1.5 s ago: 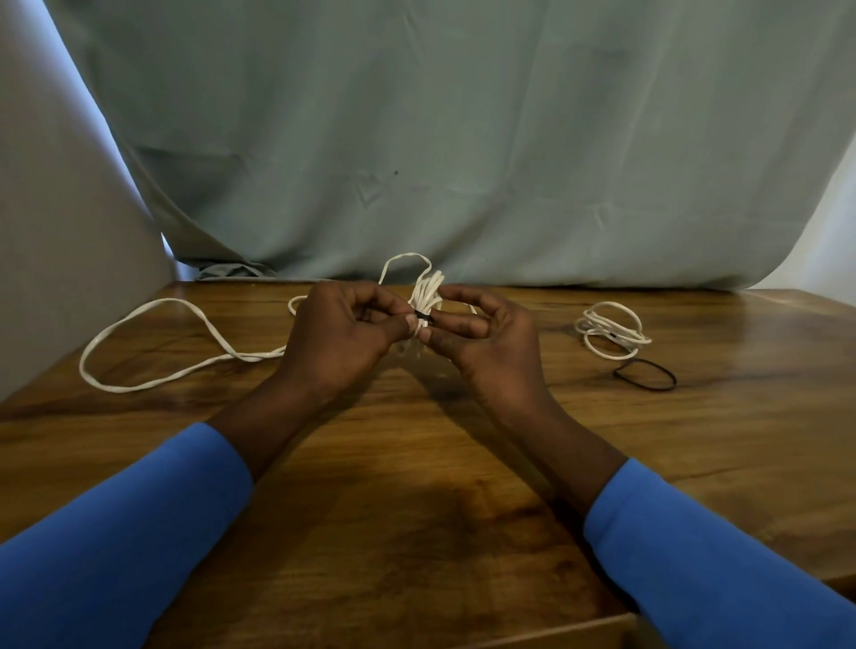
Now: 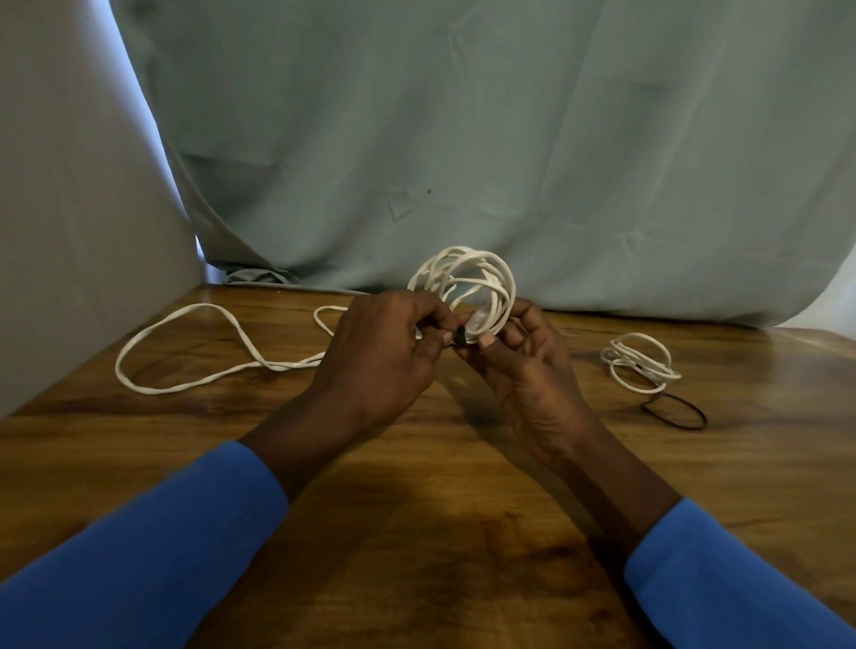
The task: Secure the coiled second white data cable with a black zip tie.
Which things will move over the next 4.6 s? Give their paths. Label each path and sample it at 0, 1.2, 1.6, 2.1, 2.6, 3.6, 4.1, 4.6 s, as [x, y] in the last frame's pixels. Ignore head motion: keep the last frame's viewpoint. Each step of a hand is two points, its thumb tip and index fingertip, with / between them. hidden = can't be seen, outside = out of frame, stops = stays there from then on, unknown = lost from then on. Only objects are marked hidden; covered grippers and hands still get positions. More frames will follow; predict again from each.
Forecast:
coiled white data cable: [464, 288] [506, 303] [502, 307] [497, 296] [494, 298] [523, 308] [485, 309] [447, 313]
black zip tie: [460, 336] [473, 325] [466, 323] [458, 319] [454, 316] [495, 319] [463, 326] [424, 360]
left hand: [451, 333]/[459, 329] [465, 335]/[471, 327] [460, 340]/[427, 333] [451, 333]/[405, 328] [447, 328]/[403, 330] [485, 346]/[501, 342] [436, 338]/[441, 305] [438, 340]/[432, 314]
right hand: [475, 338]/[479, 304] [481, 327]/[484, 315] [478, 329]/[482, 320] [475, 326]/[474, 310] [470, 328]/[469, 308] [498, 329]/[508, 321] [474, 334]/[471, 320] [443, 354]/[450, 318]

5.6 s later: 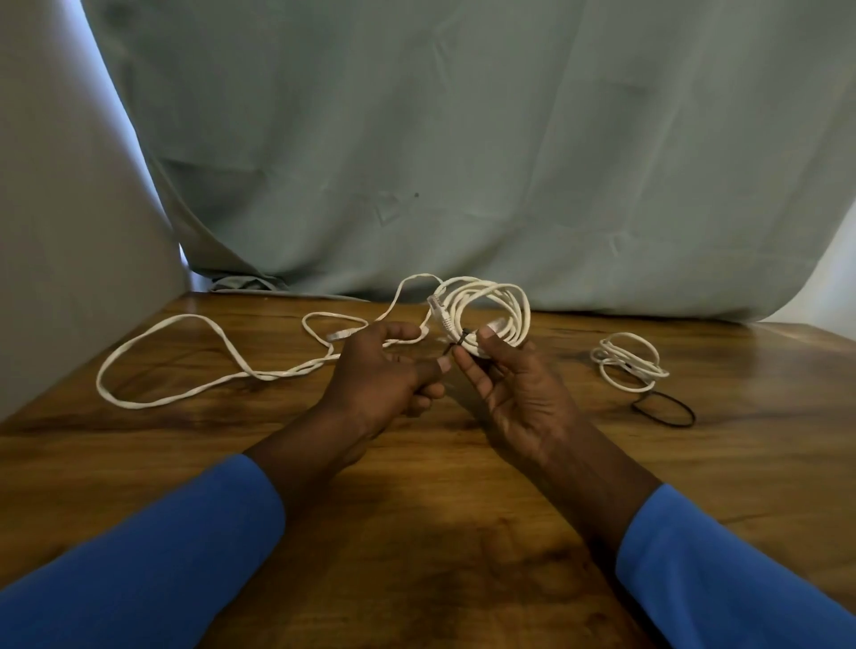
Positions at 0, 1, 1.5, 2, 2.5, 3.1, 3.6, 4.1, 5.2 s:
coiled white data cable: [481, 313] [470, 327] [448, 344] [444, 352] [438, 352] [438, 351] [458, 393] [453, 359] [459, 349]
black zip tie: [461, 341] [443, 369] [425, 390] [426, 390] [409, 377] [433, 373] [438, 373] [443, 374] [446, 390]
left hand: [448, 362]/[423, 328] [446, 351]/[457, 342] [428, 367]/[429, 351] [420, 374]/[432, 366] [445, 387]/[448, 367] [452, 384]/[430, 344] [441, 372]/[446, 370] [432, 357]/[441, 363] [447, 365]/[429, 342]
right hand: [474, 335]/[477, 323] [449, 357]/[466, 334] [434, 370]/[445, 352] [434, 372]/[445, 349] [444, 384]/[442, 341] [449, 362]/[465, 328] [440, 361]/[458, 354] [465, 361]/[458, 386] [459, 379]/[461, 373]

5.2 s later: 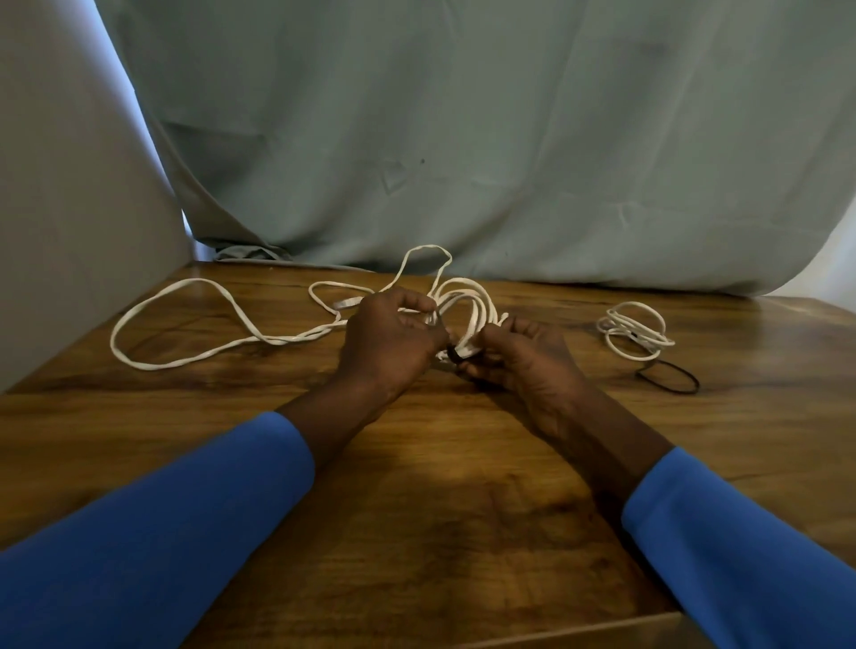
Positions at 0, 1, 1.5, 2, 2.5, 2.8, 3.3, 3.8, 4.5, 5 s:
coiled white data cable: [467, 314] [450, 333] [463, 314] [444, 329] [465, 306] [463, 313] [463, 317] [471, 321] [472, 329] [473, 358]
black zip tie: [453, 355] [433, 373] [438, 355] [444, 337] [463, 328] [463, 333] [464, 342] stops
left hand: [454, 330]/[437, 307] [430, 342]/[441, 337] [471, 336]/[462, 346] [452, 316]/[431, 317] [455, 320]/[448, 304] [451, 323]/[453, 312] [456, 338]/[452, 336] [461, 336]/[458, 320] [456, 329]/[458, 320] [459, 323]/[464, 331]
right hand: [467, 343]/[469, 338] [452, 366]/[440, 342] [467, 348]/[467, 340] [467, 336]/[465, 320] [469, 317]/[470, 316] [462, 326]/[462, 327] [465, 335]/[462, 336] [471, 334]/[475, 337] [473, 330]/[472, 321] [489, 322]/[469, 299]

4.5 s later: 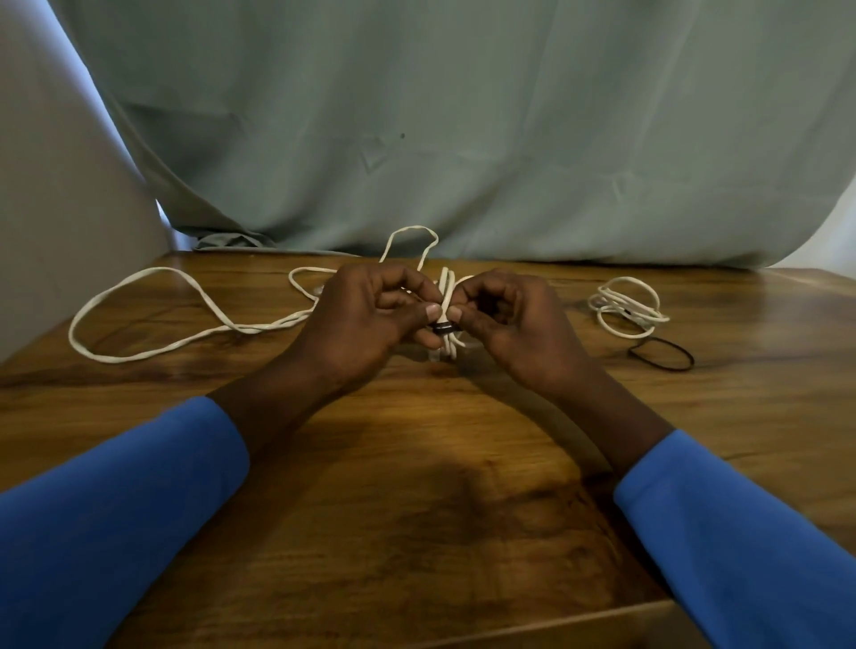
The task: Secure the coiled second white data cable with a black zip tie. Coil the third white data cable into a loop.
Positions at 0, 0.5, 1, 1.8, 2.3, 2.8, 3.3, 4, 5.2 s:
coiled white data cable: [448, 310] [449, 341] [465, 345] [462, 339] [453, 353] [569, 365] [745, 383] stops
black zip tie: [445, 327] [443, 326] [452, 320] [437, 301] [430, 321] [548, 330] [724, 357] [730, 362] [730, 362]
long twisted white data cable: [231, 327] [231, 327] [231, 327] [231, 327] [231, 327] [231, 327] [231, 327] [231, 327] [401, 251]
left hand: [433, 311]/[435, 301] [435, 304]/[439, 313] [435, 313]/[439, 322] [421, 297]/[428, 305] [416, 302]/[431, 305] [498, 343]/[503, 332] [533, 386]/[530, 376] [449, 333]/[444, 305] [362, 263]/[340, 264]
right hand: [452, 312]/[450, 302] [469, 303]/[447, 279] [482, 300]/[462, 284] [459, 305]/[441, 307] [458, 317]/[441, 310] [585, 331]/[579, 335] [775, 350]/[766, 373] [515, 327]/[508, 329] [473, 259]/[467, 262]

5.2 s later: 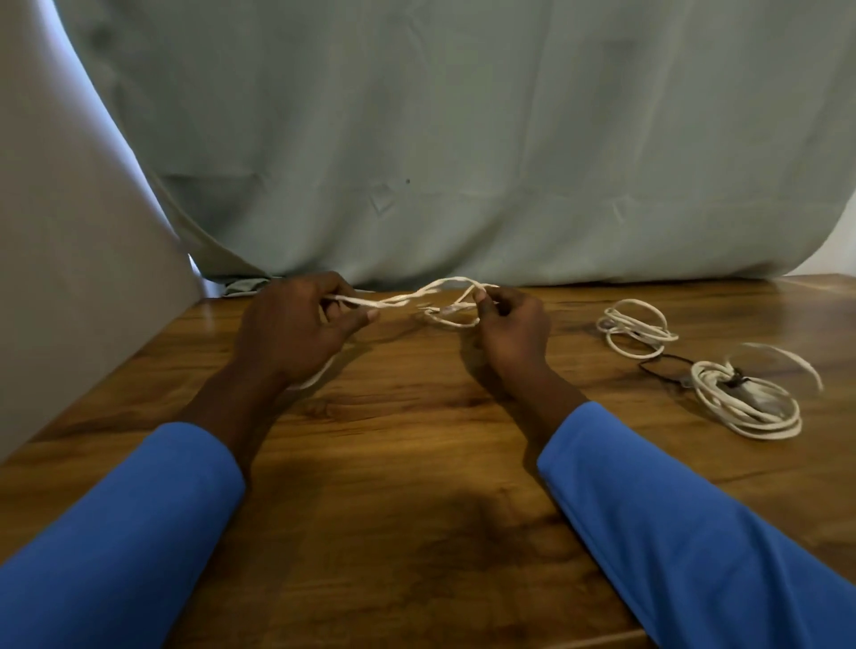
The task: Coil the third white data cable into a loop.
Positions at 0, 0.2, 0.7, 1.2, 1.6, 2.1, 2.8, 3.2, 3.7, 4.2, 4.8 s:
long twisted white data cable: [408, 296] [392, 282] [376, 312] [370, 336] [369, 348] [349, 247] [446, 409] [326, 279] [350, 276] [339, 270] [401, 279]
left hand: [375, 304]/[355, 305] [327, 255]/[316, 280] [354, 283]/[346, 305] [327, 264]/[352, 263] [377, 272]/[372, 303] [347, 260]/[345, 265] [435, 327]/[438, 330] [385, 285]/[348, 292] [338, 276]/[342, 295] [208, 268]/[216, 298] [389, 338]/[369, 299]
right hand: [479, 291]/[474, 294] [480, 289]/[473, 292] [428, 319]/[429, 297] [437, 304]/[442, 298] [426, 279]/[438, 305] [383, 271]/[422, 314] [428, 283]/[427, 330] [384, 280]/[424, 330] [471, 254]/[492, 292] [556, 292]/[552, 311] [506, 276]/[498, 311]

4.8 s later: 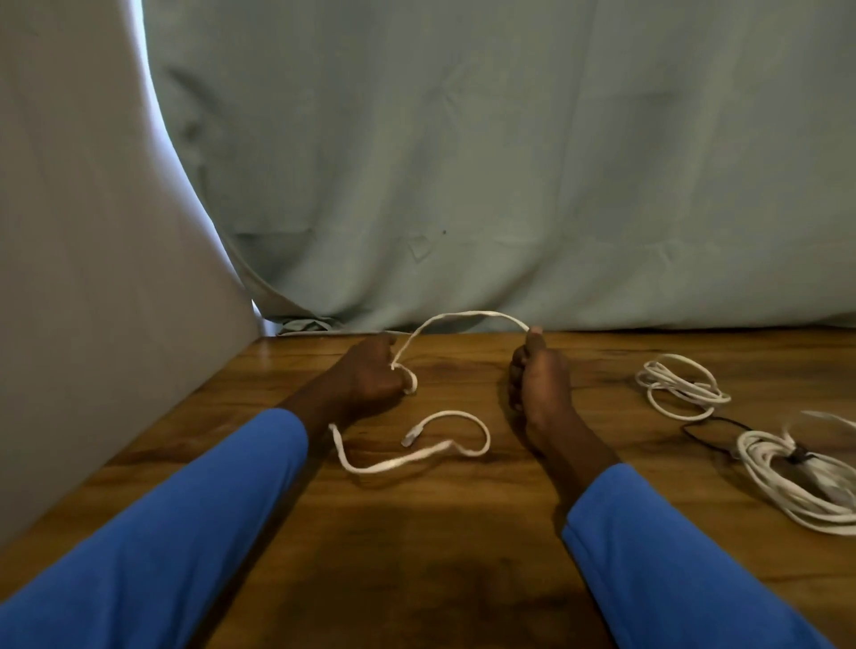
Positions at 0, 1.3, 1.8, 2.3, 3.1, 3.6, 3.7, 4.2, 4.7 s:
long twisted white data cable: [412, 340] [425, 346] [458, 353] [475, 377] [478, 349] [430, 359] [434, 364] [442, 370] [408, 368]
left hand: [417, 384]/[402, 345] [409, 347]/[397, 343] [404, 334]/[393, 370] [490, 372]/[472, 312] [431, 353]/[391, 365] [360, 334]/[341, 347] [373, 359]/[345, 359] [439, 341]/[450, 338] [405, 331]/[397, 336]
right hand: [534, 328]/[522, 364] [447, 382]/[472, 371] [517, 352]/[524, 362] [479, 352]/[477, 367] [537, 368]/[532, 361] [467, 387]/[462, 384] [468, 382]/[468, 382] [452, 375]/[463, 379] [446, 360]/[437, 384]

